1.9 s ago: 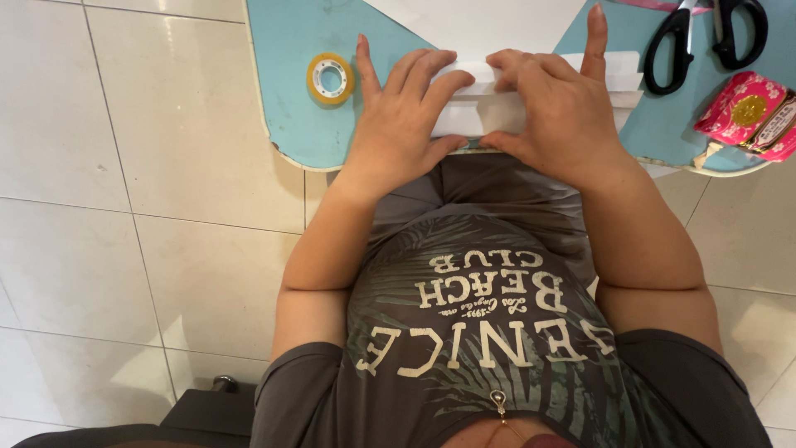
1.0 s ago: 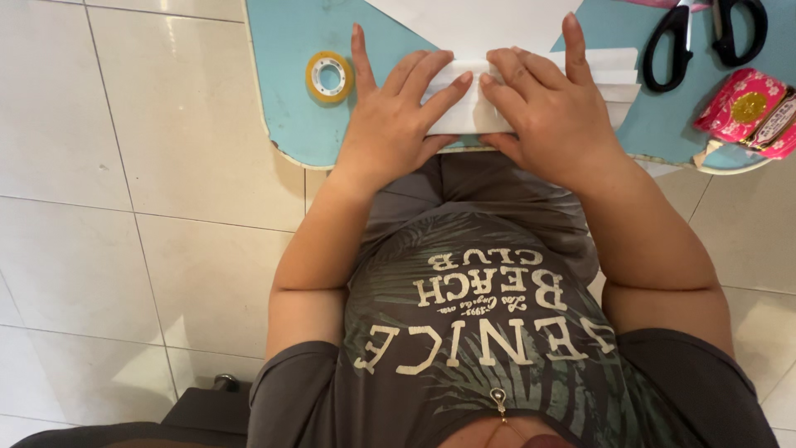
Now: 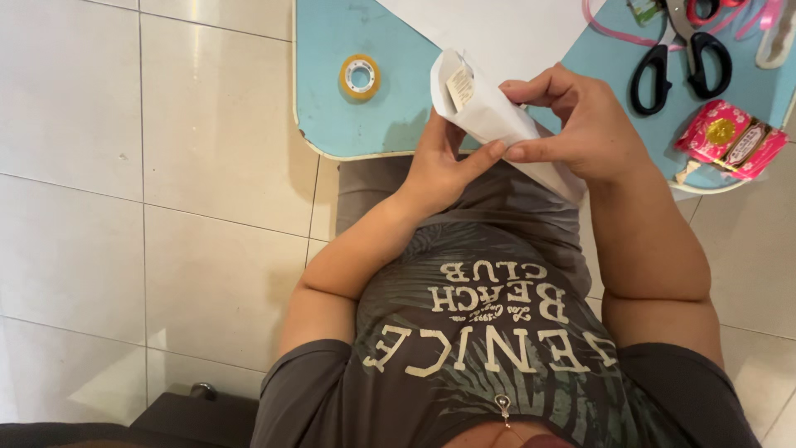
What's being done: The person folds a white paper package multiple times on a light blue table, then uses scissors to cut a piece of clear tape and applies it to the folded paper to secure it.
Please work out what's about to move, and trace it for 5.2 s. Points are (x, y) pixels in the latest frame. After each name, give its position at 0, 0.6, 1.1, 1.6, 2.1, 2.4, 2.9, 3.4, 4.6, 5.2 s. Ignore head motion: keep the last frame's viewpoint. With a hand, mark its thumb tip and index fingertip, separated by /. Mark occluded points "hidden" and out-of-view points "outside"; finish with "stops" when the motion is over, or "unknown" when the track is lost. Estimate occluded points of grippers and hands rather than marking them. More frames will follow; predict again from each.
white folded paper package with small box inside: (507, 128) (509, 155) (552, 113) (532, 101) (566, 87) stops
yellowish roll of clear tape: (359, 77) (359, 77) (359, 77) (359, 77) (360, 79) (380, 97) (431, 138) (466, 137) (466, 152) (467, 159)
left hand: (501, 147)/(471, 84) (475, 141)/(465, 89) (398, 123)/(392, 97) (344, 121)/(341, 76) (359, 109)/(360, 89) (378, 128)/(375, 108) (412, 161)/(422, 142) (441, 169)/(454, 145) (466, 185)/(459, 169) (471, 191)/(460, 175)
right hand: (511, 154)/(508, 97) (535, 154)/(494, 125) (537, 137)/(561, 83) (502, 133)/(526, 66) (525, 157)/(559, 65) (515, 161)/(537, 122) (465, 155)/(469, 108) (479, 137)/(475, 109) (488, 156)/(470, 144) (483, 181)/(478, 155)

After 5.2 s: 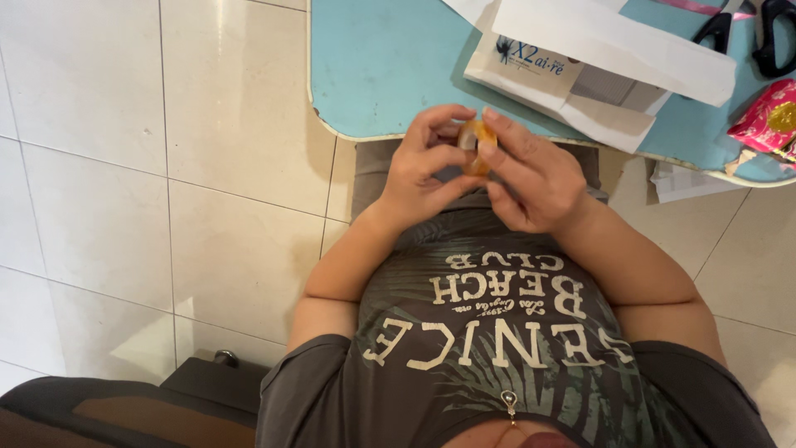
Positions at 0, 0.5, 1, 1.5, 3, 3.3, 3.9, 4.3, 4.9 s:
yellowish roll of clear tape: (478, 147) (478, 149) (474, 151) (476, 151) (482, 162) stops
left hand: (482, 180)/(471, 163) (482, 178)/(474, 163) (484, 178)/(477, 164) (483, 180)/(477, 166) (493, 194)/(486, 172) (491, 193)/(486, 170) (490, 193)/(485, 170) (494, 195)/(484, 172) (496, 197)/(484, 175)
right hand: (495, 170)/(489, 143) (484, 164)/(496, 149) (482, 165)/(495, 159) (483, 169)/(499, 152) (496, 180)/(507, 163) (498, 171)/(504, 164) (499, 166)/(510, 169) (503, 167)/(517, 165) (499, 173)/(504, 157)

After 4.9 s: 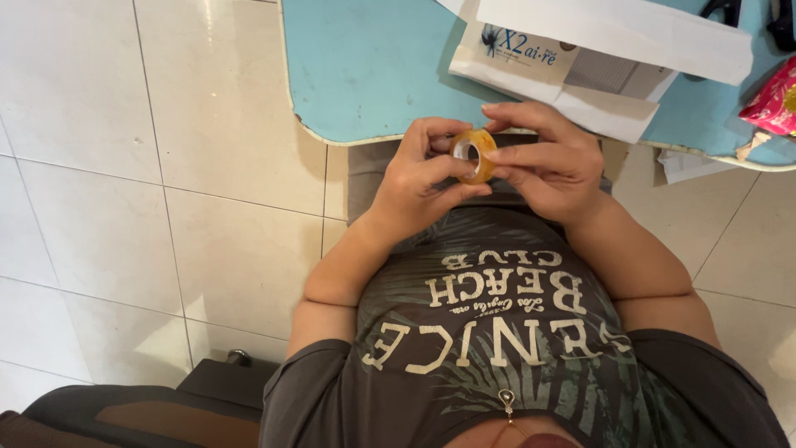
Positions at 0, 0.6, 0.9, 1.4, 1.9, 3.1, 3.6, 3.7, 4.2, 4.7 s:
yellowish roll of clear tape: (473, 156) (474, 152) (474, 162) (454, 164) (455, 178) (466, 205) (472, 194) (471, 195) (465, 188) (458, 181)
black-handled scissors: (754, 15) (754, 15) (754, 15) (754, 15) (754, 15) (754, 15) (754, 15) (754, 15) (727, 14) (729, 22)
left hand: (487, 193)/(473, 171) (489, 194)/(470, 153) (479, 184)/(490, 127) (478, 174)/(469, 147) (484, 187)/(479, 150) (473, 219)/(502, 145) (482, 195)/(494, 120) (479, 193)/(491, 114) (473, 192)/(477, 107) (466, 185)/(466, 97)
right hand: (487, 169)/(491, 153) (491, 158)/(500, 151) (490, 153)/(496, 148) (501, 146)/(506, 142) (493, 140)/(500, 137) (516, 135)/(510, 113) (752, 35)/(778, 27) (749, 45)/(772, 23) (756, 40)/(760, 18) (714, 38)/(750, 12)

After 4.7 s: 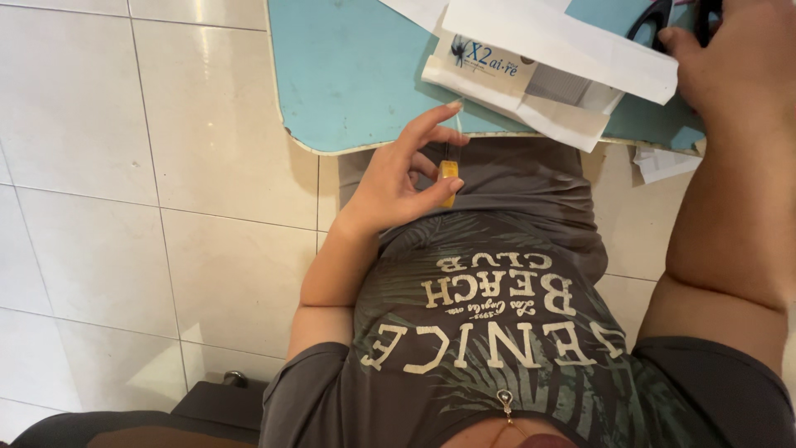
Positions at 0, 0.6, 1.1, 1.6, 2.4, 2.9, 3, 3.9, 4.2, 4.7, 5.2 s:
yellowish roll of clear tape: (448, 183) (446, 181) (437, 176) (441, 174) (442, 178) (434, 154) (439, 141) (466, 82) (465, 82) (460, 115) (442, 165)
black-handled scissors: (674, 20) (666, 20) (695, 15) outside (615, 172) (585, 162) (574, 148) outside (750, 2) hidden (631, 168)
left hand: (456, 187)/(451, 103) (455, 183)/(442, 102) (447, 179)/(431, 97) (449, 177)/(434, 93) (453, 169)/(440, 84) (440, 141)/(417, 63) (444, 128)/(421, 47) (482, 48)/outside (482, 42)/outside (475, 85)/outside (457, 140)/(472, 61)
right hand: (677, 43)/(707, 19) (695, 46)/(713, 14) (738, 36)/(731, 6) outside/(781, 45) (667, 187)/(621, 127) (623, 142)/(615, 105) (614, 112)/(610, 68) (643, 14)/outside (650, 32)/outside (734, 158)/(694, 85) (642, 215)/(617, 144)

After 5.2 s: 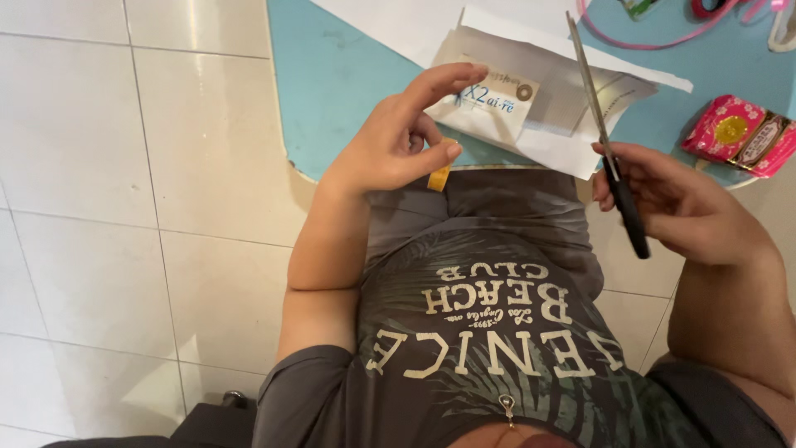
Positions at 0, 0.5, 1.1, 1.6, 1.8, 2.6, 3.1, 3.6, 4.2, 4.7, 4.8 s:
yellowish roll of clear tape: (440, 172) (435, 186) (431, 183) (434, 192) (434, 194) (431, 198) (435, 190) (430, 194) (417, 185) (374, 129) (371, 123)
black-handled scissors: (607, 149) (602, 173) (566, 181) (566, 191) (557, 197) (568, 192) (568, 171) (569, 167) (655, 139) (709, 23) (698, 23)
left hand: (454, 149)/(468, 77) (447, 162)/(461, 85) (443, 161)/(454, 79) (445, 173)/(466, 94) (446, 175)/(467, 100) (438, 182)/(469, 109) (444, 174)/(470, 102) (438, 177)/(468, 103) (424, 182)/(441, 89) (382, 144)/(388, 54) (378, 140)/(385, 48)
right hand: (629, 221)/(602, 155) (606, 212)/(583, 177) (620, 227)/(568, 176) (609, 238)/(564, 187) (624, 240)/(560, 193) (598, 237)/(566, 195) (596, 216)/(565, 174) (593, 204)/(561, 166) (659, 179)/(649, 122) (706, 68)/(724, 29) (702, 68)/(719, 25)

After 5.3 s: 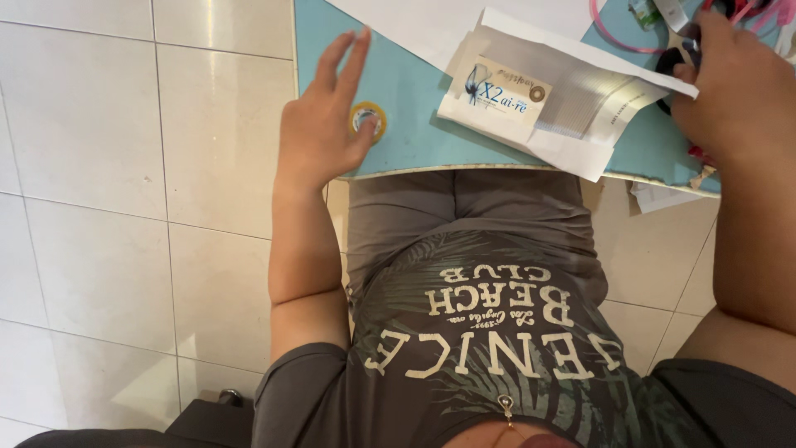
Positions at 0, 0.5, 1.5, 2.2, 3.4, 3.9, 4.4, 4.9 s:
white folded paper package with small box inside: (560, 92) (551, 82) (547, 103) (548, 108) (549, 105) (551, 110) stops
left hand: (372, 121)/(360, 34) (438, 152)/(420, 93) (448, 149)/(423, 87) (450, 156)/(445, 100) (479, 117)/(428, 36) (464, 103)/(428, 32) (465, 105)/(434, 37) (466, 111)/(442, 33)
right hand: (687, 78)/(707, 42) (659, 39)/(666, 14) (483, 133)/(504, 99) (522, 86)/(529, 91) (519, 90)/(529, 92) (487, 122)/(514, 85) (478, 125)/(513, 83) (471, 129)/(513, 79)

